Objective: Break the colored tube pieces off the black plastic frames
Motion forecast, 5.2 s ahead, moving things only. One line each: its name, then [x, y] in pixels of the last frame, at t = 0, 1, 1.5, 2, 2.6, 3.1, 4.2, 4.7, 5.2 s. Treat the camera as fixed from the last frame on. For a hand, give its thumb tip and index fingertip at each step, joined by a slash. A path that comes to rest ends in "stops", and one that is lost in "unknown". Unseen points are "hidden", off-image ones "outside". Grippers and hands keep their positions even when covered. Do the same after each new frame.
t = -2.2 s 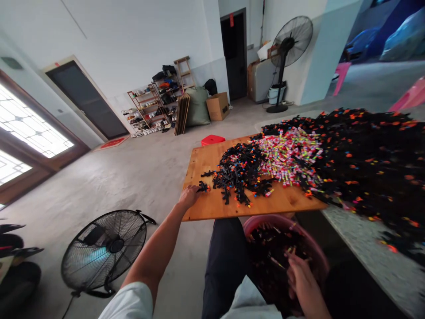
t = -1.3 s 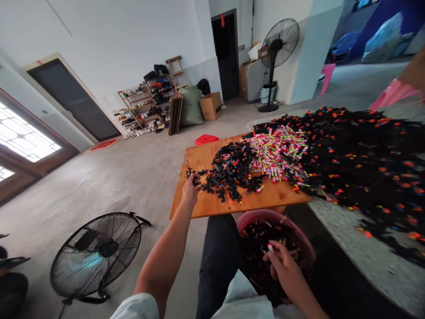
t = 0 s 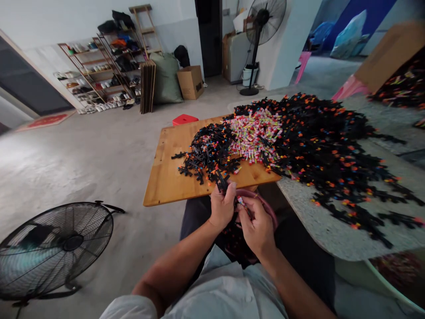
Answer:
pink and white tube piece: [241, 202] [239, 206] [234, 212] hidden hidden hidden hidden hidden hidden
black plastic toy gun frame: hidden hidden hidden hidden [183, 178] [201, 189] [227, 197] [229, 200] [230, 202]
pink and white tube piece: hidden hidden hidden hidden hidden [225, 187] [237, 196] [239, 199] [241, 200]
left hand: [236, 183]/[231, 190] [233, 186]/[231, 200] [233, 189]/[234, 204] [203, 181]/[204, 182] [181, 181]/[183, 177] [203, 194]/[204, 190] [229, 204]/[233, 194] [233, 207]/[235, 196] [234, 208]/[239, 199]
right hand: [239, 206]/[238, 201] [238, 208]/[237, 208] [234, 213]/[232, 214] [252, 205]/[249, 208] [240, 175]/[240, 175] [225, 190]/[224, 187] [242, 199]/[234, 194] [244, 201]/[235, 197] [246, 204]/[239, 199]

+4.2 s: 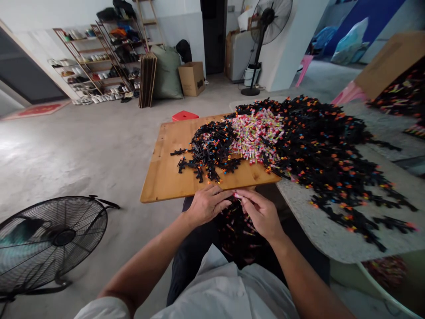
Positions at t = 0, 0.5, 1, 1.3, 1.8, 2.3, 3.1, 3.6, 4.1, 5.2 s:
black plastic toy gun frame: [227, 197] [230, 199] [231, 201] [232, 202] [233, 207] [233, 217] hidden hidden hidden hidden
pink and white tube piece: [238, 196] [239, 198] [242, 200] [241, 200] [242, 208] hidden hidden hidden hidden hidden
black plastic toy gun frame: hidden hidden hidden hidden hidden hidden [235, 164] [235, 169] [234, 173] [245, 194]
pink and white tube piece: hidden hidden hidden hidden hidden hidden hidden hidden [248, 170] [254, 190]
left hand: [229, 203]/[233, 193] [233, 207]/[236, 195] [235, 208]/[239, 198] [236, 207]/[240, 197] [238, 210]/[241, 201] [236, 228]/[240, 210] [236, 170]/[232, 167] [235, 175]/[235, 170] [240, 176]/[241, 174] [255, 201]/[250, 205]
right hand: [243, 199]/[235, 194] [245, 200]/[236, 197] [246, 204]/[239, 199] [248, 205]/[238, 199] [249, 213]/[239, 208] [247, 226]/[238, 226] [250, 165]/[252, 161] [246, 164]/[250, 163] [249, 169]/[249, 171] [253, 191]/[252, 192]

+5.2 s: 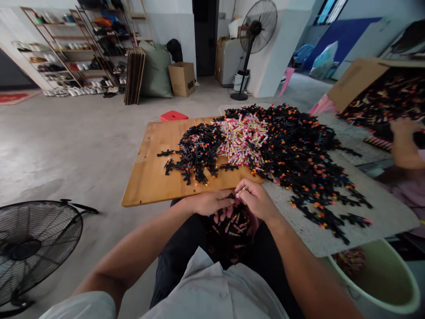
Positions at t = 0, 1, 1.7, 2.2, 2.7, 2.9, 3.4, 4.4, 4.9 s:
black plastic toy gun frame: [228, 167] [228, 167] [225, 168] [225, 173] [227, 168] [231, 169] [242, 177] hidden hidden
pink and white tube piece: hidden hidden hidden hidden [241, 164] [241, 172] [249, 183] hidden hidden
right hand: [239, 193]/[238, 194] [240, 210]/[238, 213] [233, 162]/[228, 160] [232, 169]/[229, 166] [239, 165]/[241, 164] [243, 174]/[240, 174] [252, 183]/[248, 183] [239, 208]/[242, 213] [234, 164]/[236, 163]

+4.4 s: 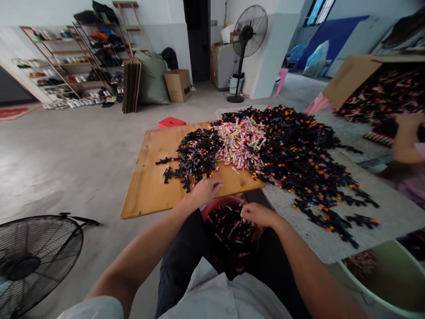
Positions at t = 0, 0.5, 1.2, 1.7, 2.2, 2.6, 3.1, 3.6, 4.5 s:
black plastic toy gun frame: hidden [214, 176] [224, 185] [231, 188] [233, 188] [234, 194] hidden hidden hidden
pink and white tube piece: [236, 171] [234, 168] [234, 185] [241, 189] [242, 190] [243, 195] hidden hidden hidden
left hand: [222, 189]/[223, 191] [217, 186]/[216, 177] [230, 192]/[232, 187] [238, 192]/[240, 193] [240, 193]/[241, 196] [242, 200]/[240, 207] [229, 200]/[229, 201] [209, 174]/[211, 171] [213, 160]/[215, 157]
right hand: [242, 215]/[245, 221] [234, 169]/[236, 168] [235, 185]/[233, 185] [243, 187]/[240, 187] [244, 192]/[241, 190] [244, 195]/[242, 195] [240, 214]/[239, 215] [227, 182]/[227, 184] [233, 182]/[235, 182]

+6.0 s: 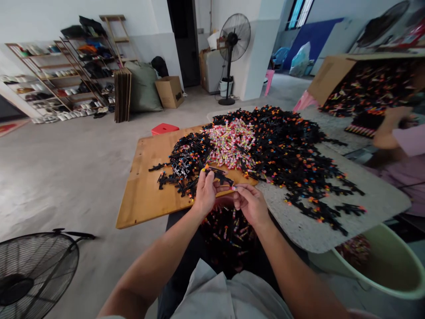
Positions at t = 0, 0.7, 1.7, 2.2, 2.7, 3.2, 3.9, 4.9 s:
black plastic toy gun frame: hidden hidden [193, 186] [195, 185] [192, 182] [202, 179] [204, 179] [205, 183]
pink and white tube piece: hidden hidden hidden hidden [215, 174] [213, 192] [216, 193] [216, 197]
right hand: [238, 187]/[236, 188] [239, 191]/[235, 192] [237, 219]/[239, 222] [232, 167]/[229, 164] [214, 175]/[212, 175] [211, 195]/[209, 198] [215, 197]/[212, 192] [216, 199]/[212, 202]

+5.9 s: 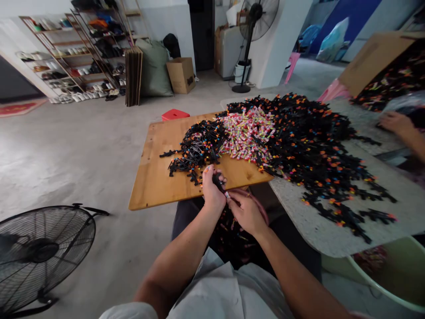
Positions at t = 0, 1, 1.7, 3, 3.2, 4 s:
black plastic toy gun frame: hidden [212, 178] [213, 177] [221, 182] [222, 185] [222, 194]
pink and white tube piece: hidden hidden [232, 167] [230, 179] [231, 181] [231, 192]
left hand: [211, 165]/[213, 167] [215, 180]/[218, 178] [216, 180]/[214, 174] [225, 185]/[226, 182] [226, 187]/[229, 185] [226, 196]/[231, 193]
right hand: [228, 197]/[221, 197] [241, 156]/[239, 150] [236, 172]/[233, 171] [229, 180]/[227, 181] [230, 182]/[228, 181] [230, 193]/[229, 195]

